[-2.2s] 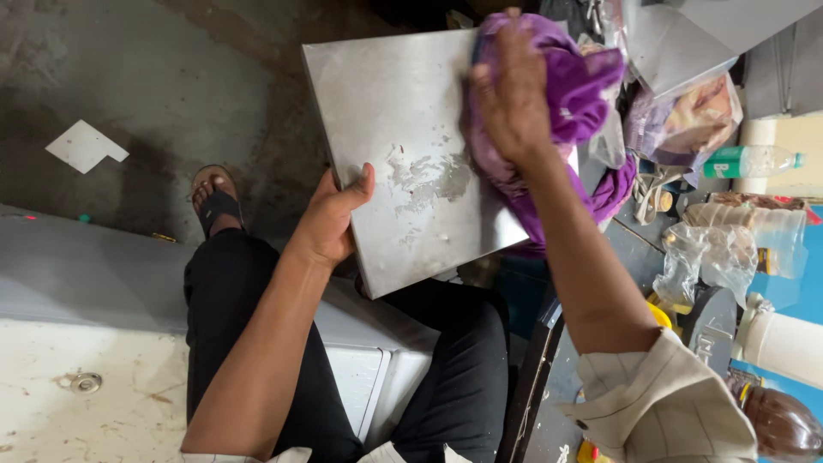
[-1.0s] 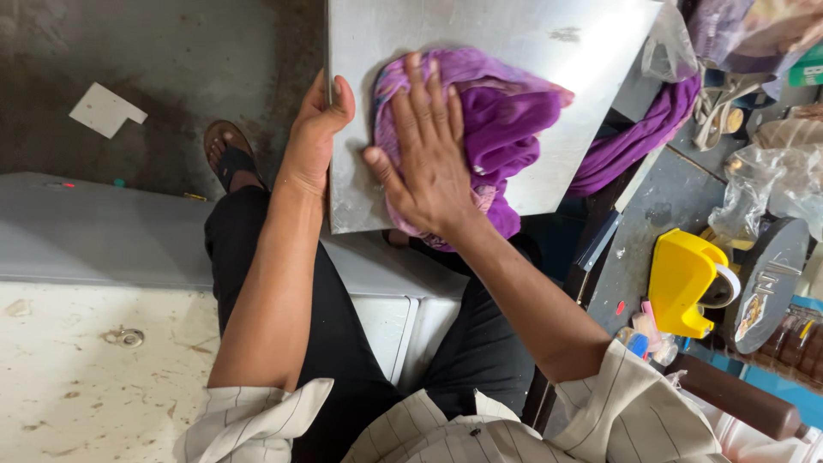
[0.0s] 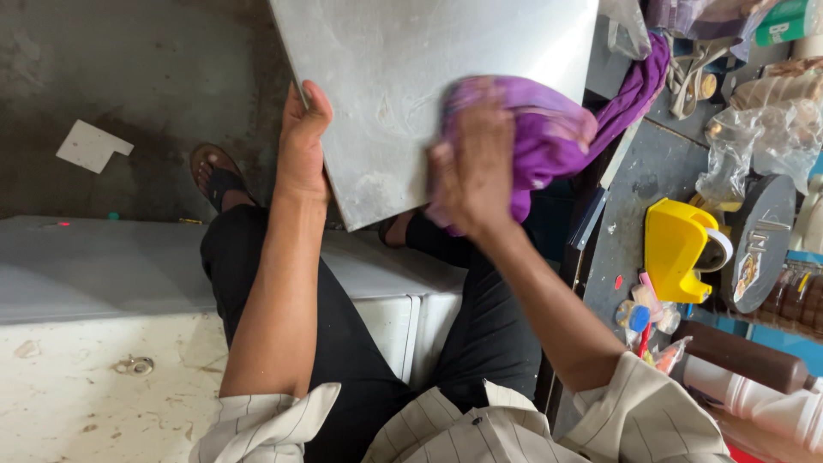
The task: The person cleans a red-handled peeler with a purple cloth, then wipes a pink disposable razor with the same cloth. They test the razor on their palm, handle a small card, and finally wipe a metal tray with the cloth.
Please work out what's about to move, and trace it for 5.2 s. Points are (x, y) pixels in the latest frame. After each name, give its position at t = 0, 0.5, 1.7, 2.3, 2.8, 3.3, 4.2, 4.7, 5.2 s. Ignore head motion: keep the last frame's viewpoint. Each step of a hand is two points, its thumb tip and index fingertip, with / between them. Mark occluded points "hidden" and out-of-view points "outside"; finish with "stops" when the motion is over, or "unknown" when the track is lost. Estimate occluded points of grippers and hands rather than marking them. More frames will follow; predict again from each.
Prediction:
square metal tray: (431, 71) (431, 55) (420, 79) (424, 95) (469, 67) (474, 77) (430, 77) (438, 85) (427, 87)
purple and pink patterned cloth: (514, 139) (422, 106) (557, 144) (415, 168) (418, 147) (378, 81) (473, 100) (449, 137) (494, 143)
left hand: (318, 87)/(334, 85) (294, 83)/(310, 62) (318, 103)/(325, 79) (306, 95)/(313, 77) (288, 78)/(367, 75) (330, 89)/(361, 75) (332, 91)/(347, 76) (326, 88)/(340, 86) (308, 88)/(318, 97)
right hand: (441, 146)/(472, 89) (326, 101)/(335, 32) (531, 120)/(567, 89) (341, 237)/(345, 198) (334, 159)/(344, 98) outside outside (430, 81)/(451, 26) (533, 46)/(559, 4)

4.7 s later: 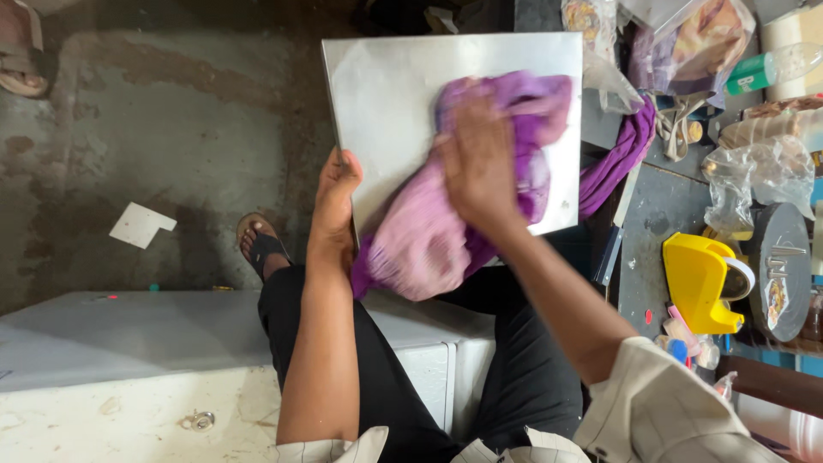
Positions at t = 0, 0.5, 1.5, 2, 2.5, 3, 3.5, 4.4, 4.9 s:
square metal tray: (450, 141) (441, 145) (445, 118) (464, 139) (435, 181) (431, 146) (454, 112) (511, 217) (575, 314)
purple and pink patterned cloth: (463, 186) (502, 186) (455, 206) (424, 175) (476, 212) (508, 194) (578, 178) (525, 223) (559, 307)
left hand: (352, 151)/(364, 148) (340, 156)/(347, 161) (326, 148)/(348, 150) (316, 151)/(359, 140) (320, 160)/(352, 162) (322, 156)/(347, 140) (337, 146)/(358, 138) (442, 312)/(400, 318) (563, 384)/(514, 345)
right hand: (444, 141)/(459, 94) (531, 102)/(551, 65) (379, 268)/(385, 224) (352, 215)/(359, 167) (429, 271)/(428, 244) (416, 244)/(446, 195) (548, 170)/(576, 136) (580, 165)/(594, 135) (670, 227)/(611, 214)

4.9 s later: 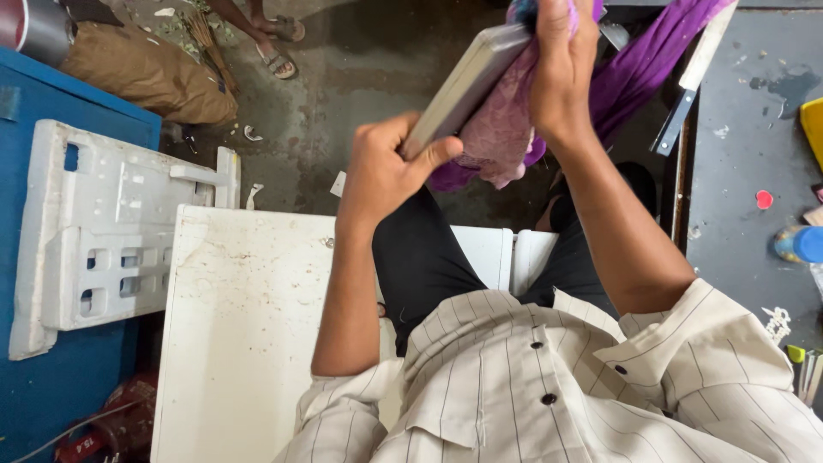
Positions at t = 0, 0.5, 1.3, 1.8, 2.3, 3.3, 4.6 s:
square metal tray: (469, 90) (496, 85) (523, 93) (504, 153) (510, 139) hidden (403, 107)
purple and pink patterned cloth: (508, 116) (530, 125) (552, 123) (612, 93) (611, 74) (535, 75) (578, 161)
left hand: (464, 146)/(439, 131) (521, 104)/(499, 48) (543, 107)/(493, 106) (491, 147)/(447, 161) (493, 139)/(459, 151) (543, 70)/(494, 39) outside/(229, 24)
right hand: outside/(538, 18) (561, 35)/(540, 54) (617, 12)/(581, 29) outside (713, 20)/(646, 10) (476, 93)/(475, 49) (576, 160)/(565, 127)

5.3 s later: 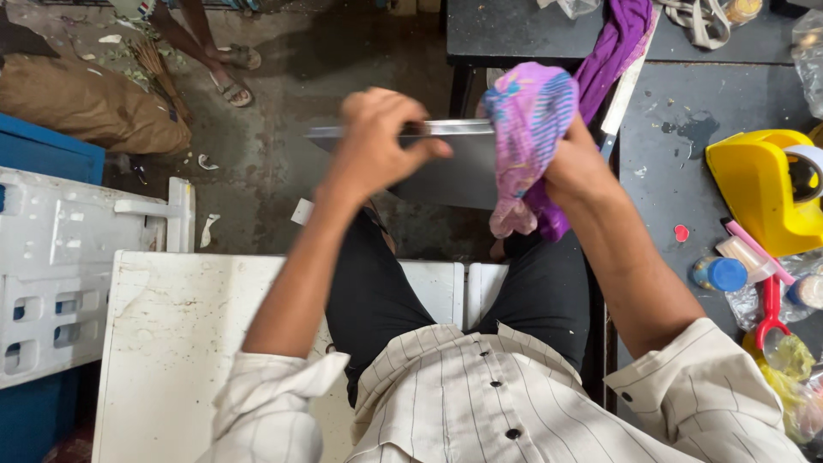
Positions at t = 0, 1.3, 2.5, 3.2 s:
square metal tray: (444, 161) (389, 136) (354, 116) (399, 136)
purple and pink patterned cloth: (530, 141) (533, 147) (581, 127) (482, 167)
left hand: (449, 158)/(416, 130) (252, 73)/(275, 64) (210, 74)/(196, 69) (423, 140)/(412, 131)
right hand: (509, 120)/(509, 90) (529, 135)/(528, 103) (571, 148)/(555, 108) (440, 198)/(425, 162)

